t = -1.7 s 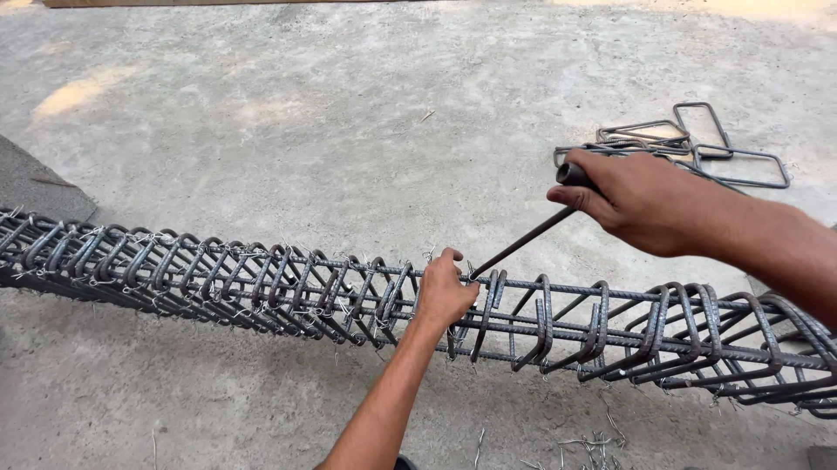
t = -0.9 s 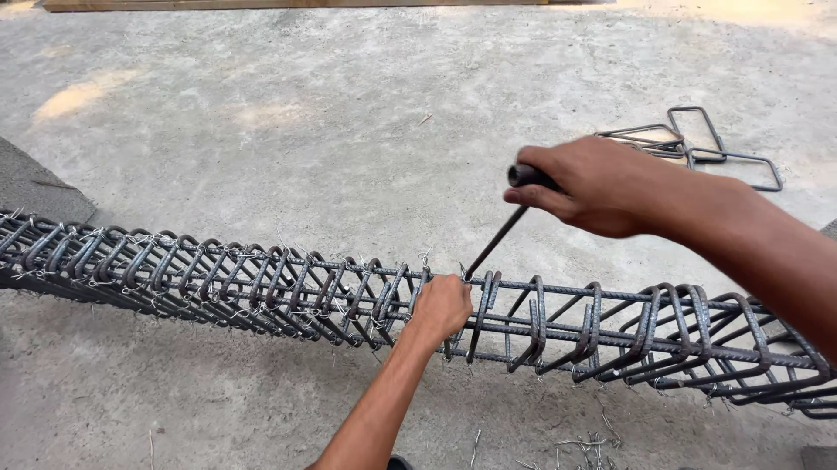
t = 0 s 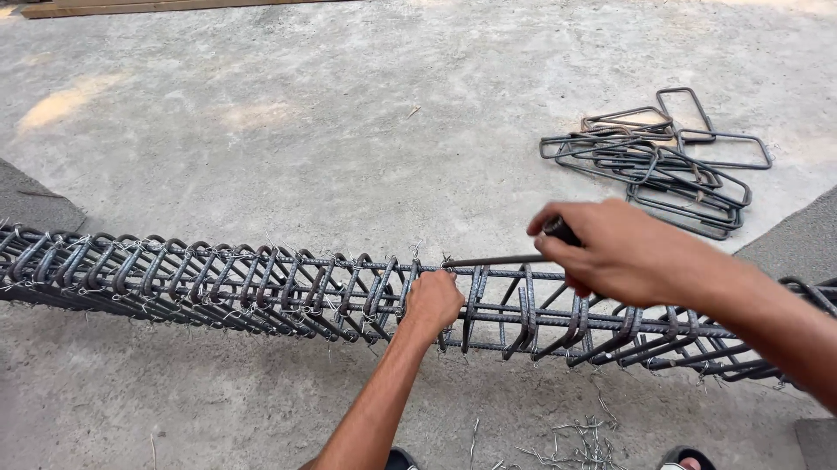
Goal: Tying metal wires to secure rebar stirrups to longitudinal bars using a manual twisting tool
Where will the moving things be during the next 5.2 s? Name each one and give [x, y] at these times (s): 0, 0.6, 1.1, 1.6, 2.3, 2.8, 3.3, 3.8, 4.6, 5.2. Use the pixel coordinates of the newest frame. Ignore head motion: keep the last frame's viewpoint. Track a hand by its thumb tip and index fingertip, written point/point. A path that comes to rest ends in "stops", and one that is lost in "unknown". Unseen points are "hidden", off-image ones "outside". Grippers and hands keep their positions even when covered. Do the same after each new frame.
T-handled metal wire twisting hook: [517, 258] [522, 322] [516, 291] [509, 281] [508, 306] [512, 265] [498, 216] [493, 445] [448, 402] [454, 391]
short silver tie wire: [449, 264] [443, 268] [441, 271] [431, 269] [443, 270] [439, 272] stops
left hand: [444, 295]/[449, 283] [440, 290]/[440, 295] [447, 282]/[442, 294] [446, 280]/[441, 293] [444, 282]/[441, 293] [445, 283]/[438, 296] [447, 279]/[434, 288] [475, 288]/[459, 304] [466, 290]/[458, 288] [479, 280]/[464, 289]
right hand: [534, 239]/[535, 240] [572, 376]/[566, 367] [581, 318]/[590, 334] [575, 303]/[569, 289] [546, 329]/[550, 335] [562, 277]/[572, 282] [514, 240]/[525, 243] outside [462, 429]/[450, 428] [459, 429]/[449, 428]

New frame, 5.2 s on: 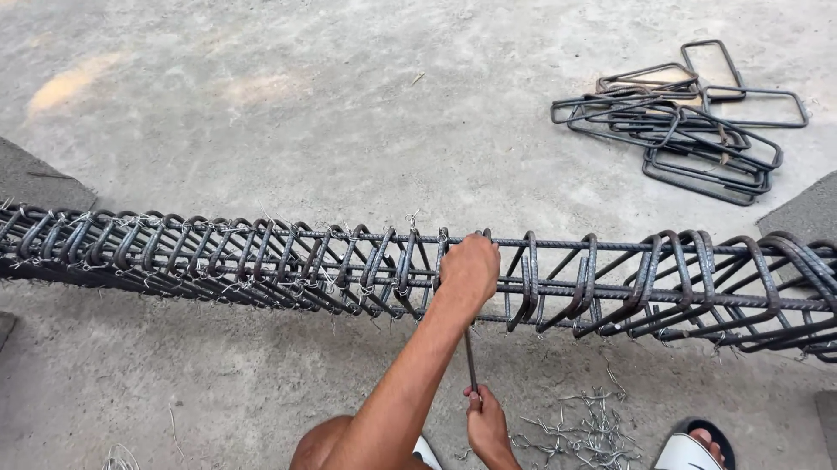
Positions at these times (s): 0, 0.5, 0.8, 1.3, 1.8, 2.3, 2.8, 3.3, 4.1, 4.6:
T-handled metal wire twisting hook: [471, 363] [463, 361] [468, 350] [473, 336] [476, 324] [469, 336] [502, 404] [536, 444] [572, 433] [572, 433]
left hand: [494, 250]/[479, 261] [494, 251]/[479, 262] [496, 251]/[481, 261] [499, 251]/[481, 264] [455, 246]/[430, 250] [411, 238]/[401, 264] [391, 236]/[381, 253] [406, 236]/[396, 253] [445, 261]/[423, 278] [440, 275]/[420, 278]
right hand: [475, 400]/[466, 399] [470, 388]/[459, 386] [472, 368]/[460, 366] [469, 359]/[457, 362] [470, 356]/[459, 354] [472, 372]/[462, 371] [517, 436]/[520, 433] [579, 445]/[576, 458] [706, 409]/[706, 435] [637, 458]/[636, 443]

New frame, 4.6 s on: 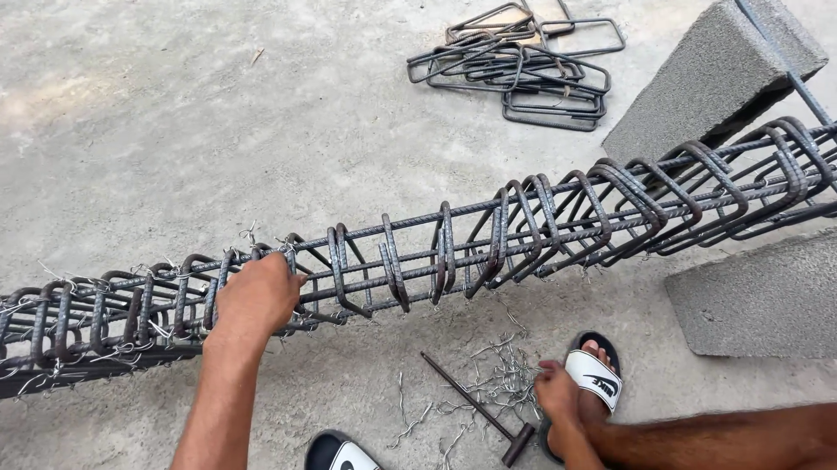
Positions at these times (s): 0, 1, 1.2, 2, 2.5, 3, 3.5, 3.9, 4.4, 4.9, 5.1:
short silver tie wire: hidden [533, 320] [543, 329] [541, 317] [508, 330] [543, 329] [506, 307] [487, 274] [418, 249] [395, 253] [386, 258]
left hand: [300, 279]/[279, 288] [258, 243]/[260, 261] [261, 240]/[258, 257] [303, 244]/[298, 259] [325, 232]/[318, 251] [439, 276]/[430, 271] [498, 289]/[506, 316] [478, 288]/[495, 287] [400, 243]/[404, 233] [296, 206]/[299, 211] [316, 211]/[319, 223]
right hand: [542, 375]/[539, 362] [536, 328]/[540, 331] [546, 339]/[546, 344] [535, 346]/[531, 317] [529, 349]/[527, 344] [556, 343]/[556, 343] [522, 310]/[515, 303] [492, 286]/[484, 251] [465, 278]/[448, 283] [432, 254]/[445, 256] [420, 254]/[433, 256]

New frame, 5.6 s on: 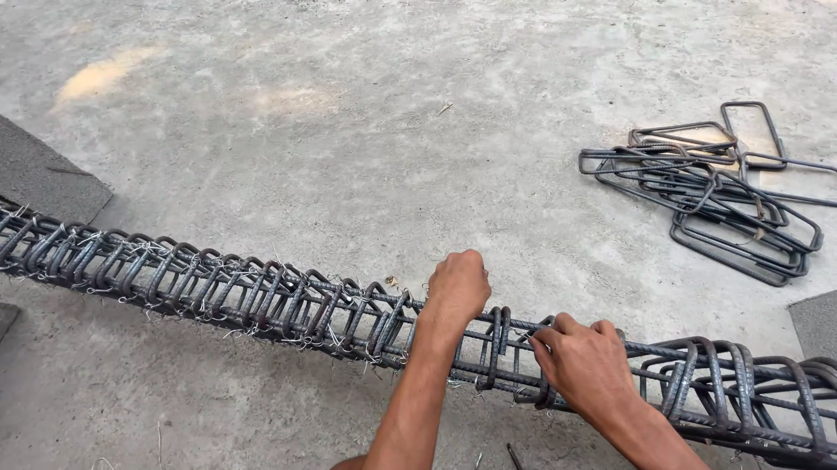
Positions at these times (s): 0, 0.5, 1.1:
left hand: [482, 278]/[477, 283] [491, 284]/[480, 285] [473, 308]/[471, 310]
right hand: [535, 346]/[543, 343] [522, 350]/[530, 346] [517, 341]/[523, 339]

